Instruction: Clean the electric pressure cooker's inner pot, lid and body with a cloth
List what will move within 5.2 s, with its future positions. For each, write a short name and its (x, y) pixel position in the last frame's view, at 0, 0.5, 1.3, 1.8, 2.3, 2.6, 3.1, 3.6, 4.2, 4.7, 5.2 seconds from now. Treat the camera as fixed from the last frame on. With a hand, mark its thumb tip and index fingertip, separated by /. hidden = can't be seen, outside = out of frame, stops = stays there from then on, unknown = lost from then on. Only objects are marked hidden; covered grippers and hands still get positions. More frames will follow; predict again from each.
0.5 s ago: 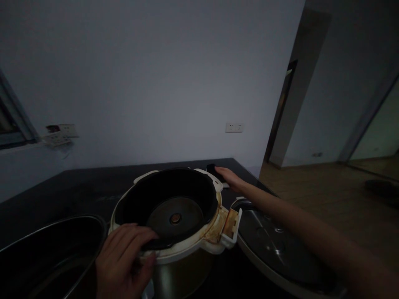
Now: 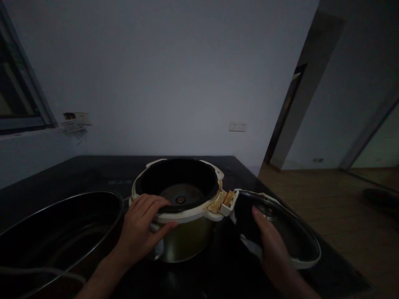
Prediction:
brown and white pressure cooker body: (180, 209) (179, 208) (177, 194) (175, 193) (180, 192) stops
black cloth with white label: (246, 223) (231, 217) (214, 211) (217, 187) (211, 212) (212, 243) (232, 281) (237, 284) (268, 294) (259, 283) (235, 261)
left hand: (174, 218)/(170, 206) (177, 217)/(172, 206) (202, 195)/(197, 189) (206, 187)/(200, 182) (208, 233)/(215, 218) (206, 262)/(209, 245) (221, 256)/(223, 257) outside/(236, 278) outside/(266, 277) outside/(255, 285) (124, 281)/(140, 256)

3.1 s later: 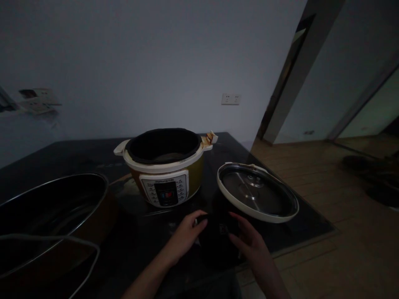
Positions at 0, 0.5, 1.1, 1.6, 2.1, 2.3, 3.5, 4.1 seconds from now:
dark inner pot: (51, 226) (51, 226) (51, 226) (51, 226) (51, 226) (51, 226) (54, 227) outside
black cloth with white label: (218, 238) (223, 240) (248, 242) (243, 237) (241, 223) stops
left hand: (209, 219)/(212, 220) (214, 252)/(224, 234) (254, 256)/(250, 231) (238, 265)/(240, 238) (110, 248)/(122, 227) outside outside unknown
right hand: (230, 233)/(229, 213) (229, 245)/(223, 230) (256, 239)/(249, 228) (249, 244)/(244, 227) (166, 249)/(152, 246) (121, 230)/(114, 211) (97, 189)/(109, 176) (32, 156)/(61, 128)

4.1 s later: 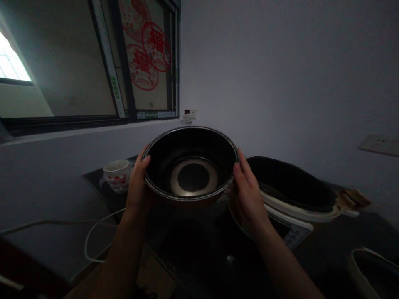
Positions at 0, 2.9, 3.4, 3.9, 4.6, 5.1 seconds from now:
dark inner pot: (191, 168) (280, 177) stops
left hand: (152, 155)/(155, 141) (259, 166)/(262, 163) unknown
right hand: (233, 164)/(237, 148) (314, 177)/(316, 173) (310, 180)/(312, 179) (313, 186)/(310, 182) unknown

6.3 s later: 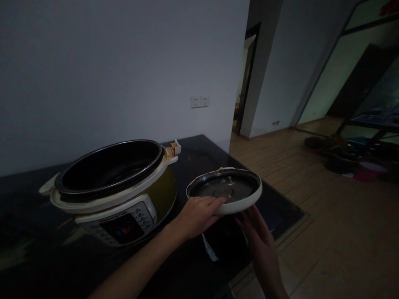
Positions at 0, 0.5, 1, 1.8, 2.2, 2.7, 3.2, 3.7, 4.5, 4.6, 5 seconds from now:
round white and brown cooker lid: (224, 191) (224, 186) (225, 174) (211, 161) (162, 132) (139, 118) (134, 153) (134, 162) (138, 164) stops
left hand: (220, 217)/(227, 202) (223, 206)/(224, 196) (220, 186)/(216, 179) (185, 175)/(179, 163) (33, 182)/(80, 148) outside (19, 170)/(48, 161) (35, 171)/(55, 159) (48, 170)/(63, 160) (49, 170)/(63, 160) (52, 171)/(65, 160)
right hand: (247, 219)/(251, 204) (239, 216)/(244, 201) (223, 197)/(227, 191) (230, 168)/(250, 155) (165, 102)/(180, 84) (92, 76)/(101, 74) (93, 129)/(100, 125) (90, 140)/(100, 134) (100, 146)/(110, 139) stops

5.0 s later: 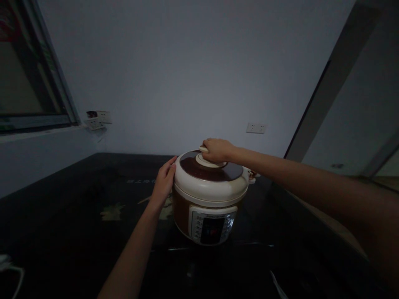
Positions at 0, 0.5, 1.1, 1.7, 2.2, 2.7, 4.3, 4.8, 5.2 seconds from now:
brown and white pressure cooker body: (207, 216) (207, 216) (207, 216) (207, 216) (207, 216) (207, 216) (207, 216) (215, 214) (217, 215)
left hand: (175, 164)/(177, 158) (174, 163)/(178, 158) (173, 163)/(178, 158) (173, 164)/(178, 158) (173, 163)/(178, 158) (174, 162)/(177, 158) (172, 168)/(170, 161) (174, 168)/(181, 168) (177, 168)/(182, 166)
right hand: (203, 154)/(204, 150) (201, 154)/(204, 148) (198, 151)/(202, 148) (197, 152)/(202, 149) (198, 153)/(200, 149) (199, 153)/(200, 150) (259, 142)/(258, 127) (253, 170)/(241, 169) (251, 169)/(241, 167)

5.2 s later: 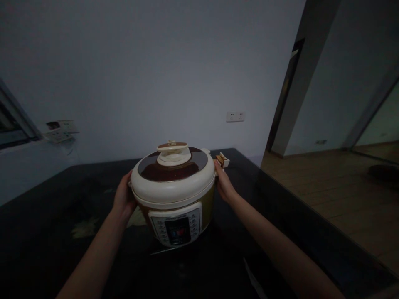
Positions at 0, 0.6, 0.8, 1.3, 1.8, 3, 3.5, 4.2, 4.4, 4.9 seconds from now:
brown and white pressure cooker body: (175, 216) (183, 212) (189, 212) (196, 207) (214, 207) hidden (232, 198) stops
round white and brown cooker lid: (173, 172) (183, 170) (190, 170) (199, 169) (217, 168) hidden (233, 163) stops
black cloth with white label: (269, 274) (269, 274) (269, 274) (269, 274) (269, 274) (269, 274) (269, 274) (261, 262) (262, 259) (259, 258)
left hand: (137, 172)/(143, 169) (146, 172)/(152, 168) (152, 171)/(158, 168) (161, 171)/(167, 168) (178, 171)/(184, 169) unknown
right hand: (215, 161)/(209, 160) (222, 162)/(218, 162) (227, 161)/(223, 160) (235, 161)/(232, 160) (249, 160)/(246, 158) unknown

